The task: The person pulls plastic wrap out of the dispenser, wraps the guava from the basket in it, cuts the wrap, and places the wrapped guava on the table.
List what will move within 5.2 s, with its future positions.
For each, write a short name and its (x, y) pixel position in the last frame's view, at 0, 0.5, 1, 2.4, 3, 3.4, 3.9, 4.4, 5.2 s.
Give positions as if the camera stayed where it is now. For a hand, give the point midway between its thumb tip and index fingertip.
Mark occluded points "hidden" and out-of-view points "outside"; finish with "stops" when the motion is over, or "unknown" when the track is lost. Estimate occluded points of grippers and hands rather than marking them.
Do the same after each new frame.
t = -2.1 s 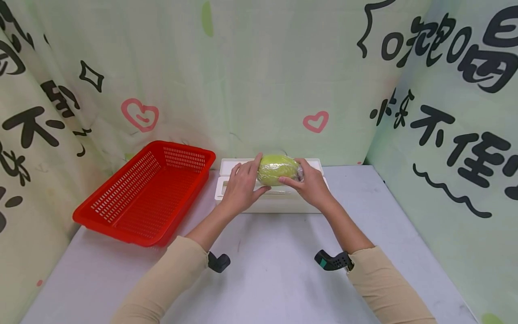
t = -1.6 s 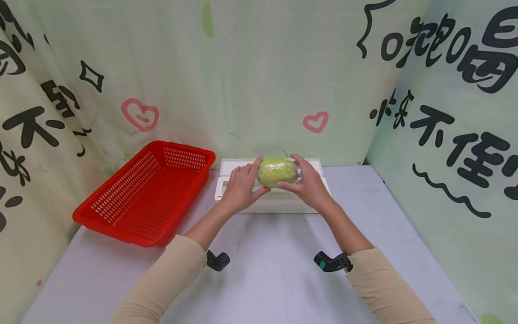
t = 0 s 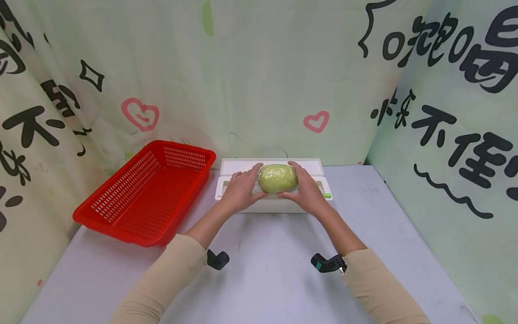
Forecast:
green guava in clear plastic wrap: (277, 178) (277, 179) (277, 178) (277, 171) (277, 168) (277, 167) (277, 166) (277, 165) (278, 161)
left hand: (272, 180) (272, 181) (273, 181) (273, 172) (274, 170) (273, 168) (272, 167) (273, 165) (272, 162)
right hand: (290, 178) (290, 179) (291, 179) (292, 172) (292, 169) (292, 168) (291, 167) (293, 166) (293, 162)

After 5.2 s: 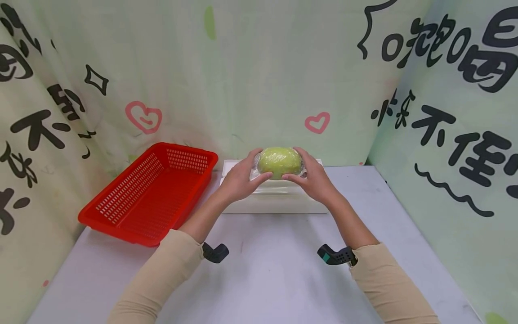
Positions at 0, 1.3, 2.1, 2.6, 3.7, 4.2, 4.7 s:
green guava in clear plastic wrap: (279, 162) (281, 159) (281, 156) (282, 153) (282, 150) (283, 149) (283, 154)
left hand: (274, 163) (274, 159) (275, 157) stops
right hand: (294, 163) (296, 159) (296, 157) stops

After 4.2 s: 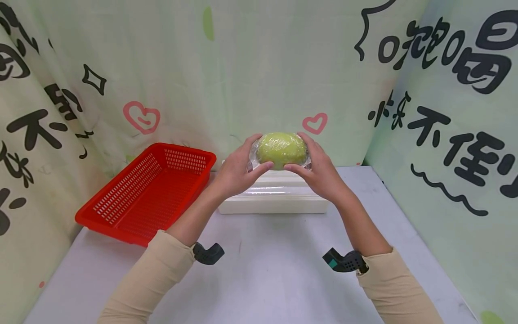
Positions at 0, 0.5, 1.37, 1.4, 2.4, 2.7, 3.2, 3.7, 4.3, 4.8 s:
green guava in clear plastic wrap: (281, 149) (281, 154) (282, 162) (282, 162) (279, 171) (279, 173) (278, 175) (278, 175) (278, 180) (278, 182)
left hand: (275, 152) (274, 155) (281, 163) (281, 163) (280, 173) (280, 174) (279, 176) (279, 177) stops
right hand: (297, 151) (296, 154) (296, 158) (296, 158) (297, 166) (296, 166) (295, 166) (290, 176) (289, 181) (291, 183)

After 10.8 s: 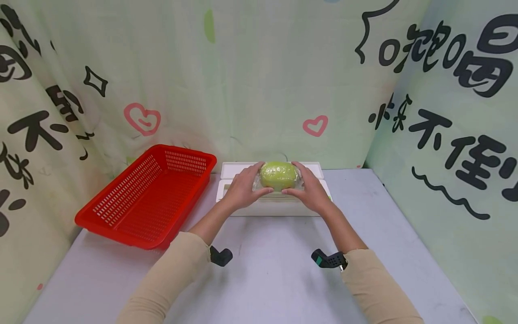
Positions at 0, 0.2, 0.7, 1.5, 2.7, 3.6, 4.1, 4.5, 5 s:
green guava in clear plastic wrap: (278, 176) (278, 174) (279, 172) (279, 169) (280, 166) (280, 162) stops
left hand: (275, 176) (275, 175) (276, 173) (276, 170) (276, 167) (276, 164) stops
right hand: (293, 177) (293, 176) (294, 174) (295, 171) (296, 168) (297, 164) stops

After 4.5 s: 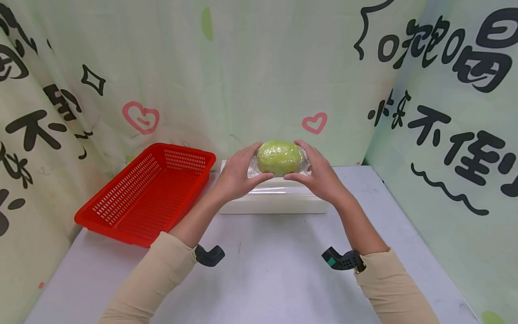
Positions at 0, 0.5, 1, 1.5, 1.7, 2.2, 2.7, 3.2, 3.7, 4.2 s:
green guava in clear plastic wrap: (279, 157) (280, 156) (280, 154) (281, 153) (281, 152) (280, 159) (281, 167) (280, 175) (278, 177) (276, 182)
right hand: (296, 160) (297, 158) (297, 156) (297, 156) (298, 155) (296, 160) (296, 167) (295, 171) (293, 172) (287, 184)

